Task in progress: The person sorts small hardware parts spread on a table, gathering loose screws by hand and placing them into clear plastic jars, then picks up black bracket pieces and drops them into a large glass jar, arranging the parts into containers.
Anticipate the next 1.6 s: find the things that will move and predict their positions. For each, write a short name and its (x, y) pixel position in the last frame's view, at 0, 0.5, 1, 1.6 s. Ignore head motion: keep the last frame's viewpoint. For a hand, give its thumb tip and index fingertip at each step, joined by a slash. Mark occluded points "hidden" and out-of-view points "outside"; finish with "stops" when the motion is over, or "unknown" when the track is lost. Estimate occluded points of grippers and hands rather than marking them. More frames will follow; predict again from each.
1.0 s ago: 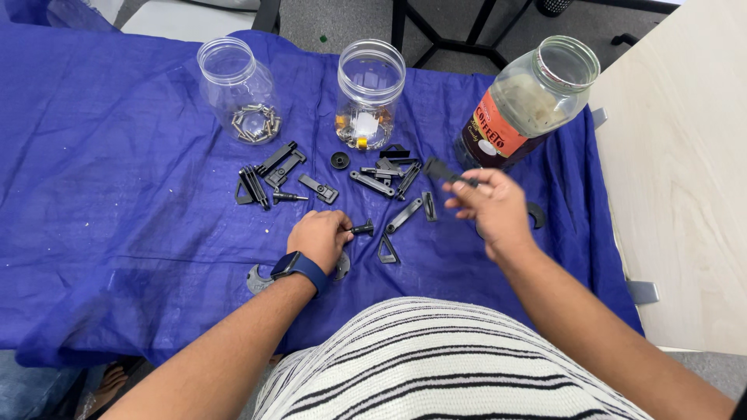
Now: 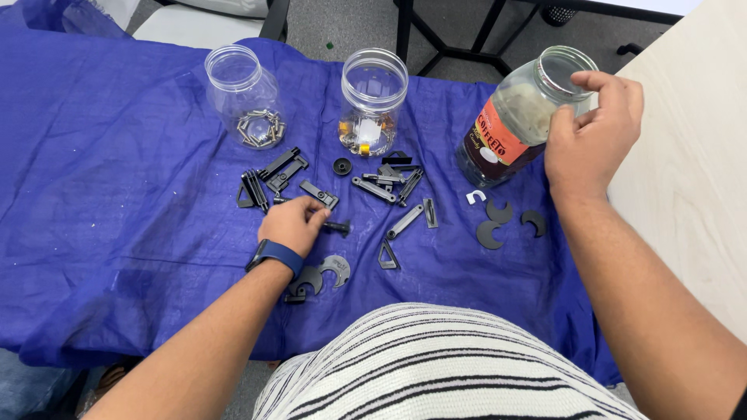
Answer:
black flanged bolt: (335, 228) (289, 214) stops
bunch of long black bracket pieces: (252, 189) (255, 188) (268, 177) (371, 202)
left hand: (327, 213)/(319, 211) (272, 198)/(241, 191) (268, 192)/(259, 191) (364, 212)/(360, 199)
right hand: (573, 115)/(574, 86) (486, 192)/(481, 174) (459, 207)/(449, 195) (403, 214)/(409, 180)

